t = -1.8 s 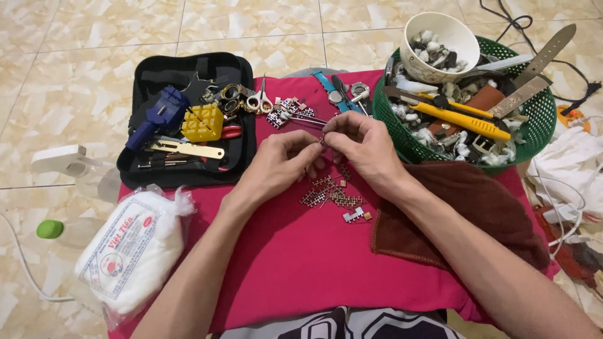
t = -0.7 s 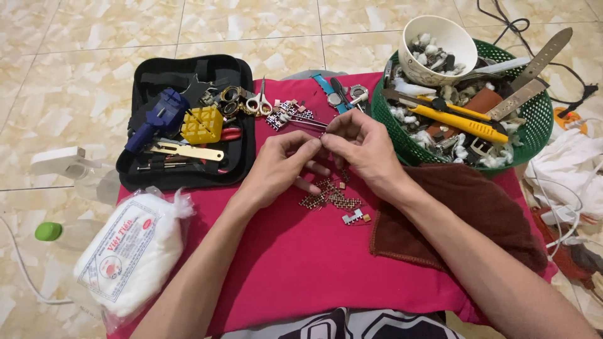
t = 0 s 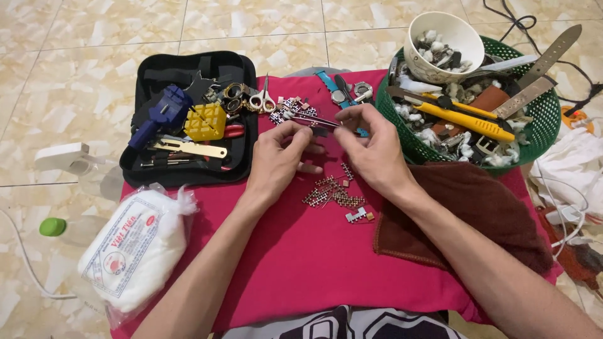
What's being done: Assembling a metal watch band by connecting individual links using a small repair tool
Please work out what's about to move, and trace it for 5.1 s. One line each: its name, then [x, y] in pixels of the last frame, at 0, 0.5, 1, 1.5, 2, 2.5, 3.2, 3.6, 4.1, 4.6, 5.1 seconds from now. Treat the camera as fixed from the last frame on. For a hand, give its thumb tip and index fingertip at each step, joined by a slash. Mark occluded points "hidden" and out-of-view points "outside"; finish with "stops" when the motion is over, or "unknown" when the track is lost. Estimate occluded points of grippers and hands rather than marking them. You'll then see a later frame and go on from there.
small metal watch band link: [312, 125] [315, 125] [313, 124] [313, 122] [313, 124] [318, 129] [323, 134] [322, 134] [326, 138] stops
left hand: [310, 134]/[319, 140] [313, 133]/[323, 139] [311, 133]/[320, 135] [310, 132]/[316, 131] [312, 131]/[317, 130] [319, 139]/[323, 139] [317, 143]/[325, 151] [315, 140]/[327, 146] [320, 146]/[328, 151] [322, 150]/[328, 156] [320, 149]/[330, 155]
right hand: [340, 132]/[336, 117] [335, 125]/[327, 141] [330, 134]/[326, 135] [331, 141]/[331, 135] [328, 144]/[324, 137] [330, 145]/[325, 146] [330, 138]/[330, 138] [331, 136]/[331, 142] [334, 137]/[334, 146] [329, 138]/[333, 147] [329, 140]/[335, 150]

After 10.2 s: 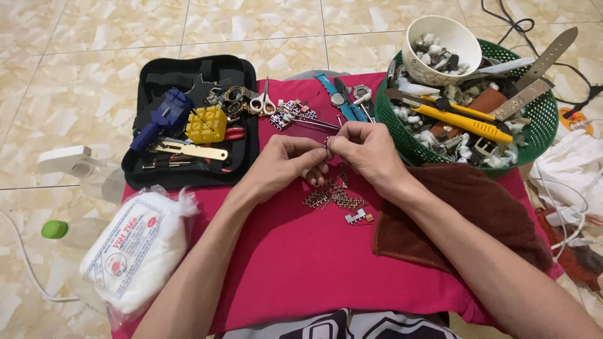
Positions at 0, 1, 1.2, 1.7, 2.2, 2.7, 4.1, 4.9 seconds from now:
small metal watch band link: [326, 144] [323, 135] [323, 137] [326, 140] [327, 138] [322, 134] [311, 130] [311, 126]
left hand: [321, 154]/[331, 156] [315, 144]/[324, 148] [317, 148]/[326, 153] [318, 149]/[329, 155] [316, 147]/[329, 152] [314, 143]/[325, 147] [314, 139]/[319, 141] [312, 134]/[318, 135]
right hand: [330, 145]/[334, 153] [326, 144]/[327, 149] [326, 139]/[330, 146] [330, 137]/[337, 146] [329, 136]/[338, 145] [329, 131]/[330, 140] [329, 137]/[327, 137] [333, 139]/[330, 137]

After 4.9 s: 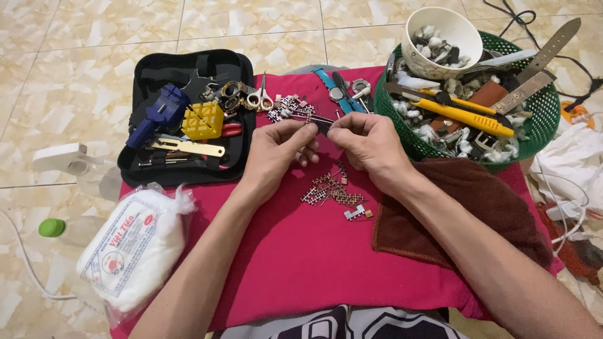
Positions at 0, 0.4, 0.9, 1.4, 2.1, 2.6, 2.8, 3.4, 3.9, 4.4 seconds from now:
small metal watch band link: [309, 120] [312, 122] [313, 122] [320, 130] [322, 127] [318, 122] [318, 122] [313, 121] [306, 117] [309, 119]
left hand: [311, 129]/[317, 129] [315, 133]/[319, 134] [314, 133]/[320, 134] [320, 143]/[324, 145] [314, 136]/[325, 142] [312, 131]/[323, 136] [313, 132]/[324, 135] [312, 133]/[319, 134] [306, 128]/[312, 130] [308, 131]/[314, 132]
right hand: [332, 134]/[329, 131] [327, 135]/[325, 136] [327, 132]/[324, 133] [330, 133]/[332, 137] [327, 134]/[327, 137] [333, 121]/[330, 121] [336, 121]/[329, 121] [330, 128]/[323, 125] [328, 134]/[323, 138] [329, 139]/[326, 139]

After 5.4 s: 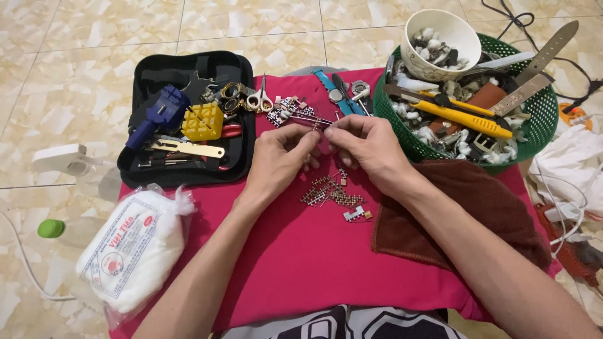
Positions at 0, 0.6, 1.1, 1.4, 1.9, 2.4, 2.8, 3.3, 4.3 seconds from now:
small metal watch band link: [316, 125] [322, 132] [325, 130] stops

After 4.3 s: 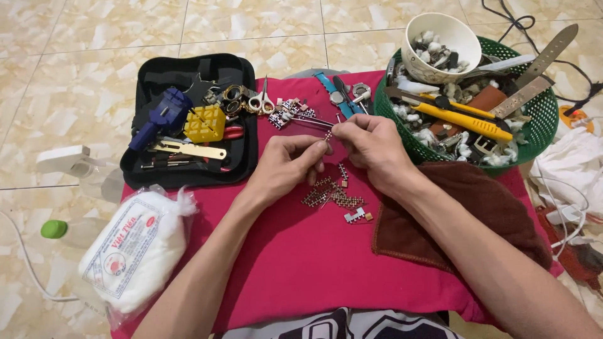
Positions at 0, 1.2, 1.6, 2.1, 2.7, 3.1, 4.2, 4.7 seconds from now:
right hand: [331, 129]/[336, 138] [323, 132]/[334, 142] [321, 138]/[332, 148] [324, 137]/[331, 146] [326, 131]/[333, 142] [327, 129]/[332, 141] [319, 138]/[327, 147] [322, 137]/[330, 145]

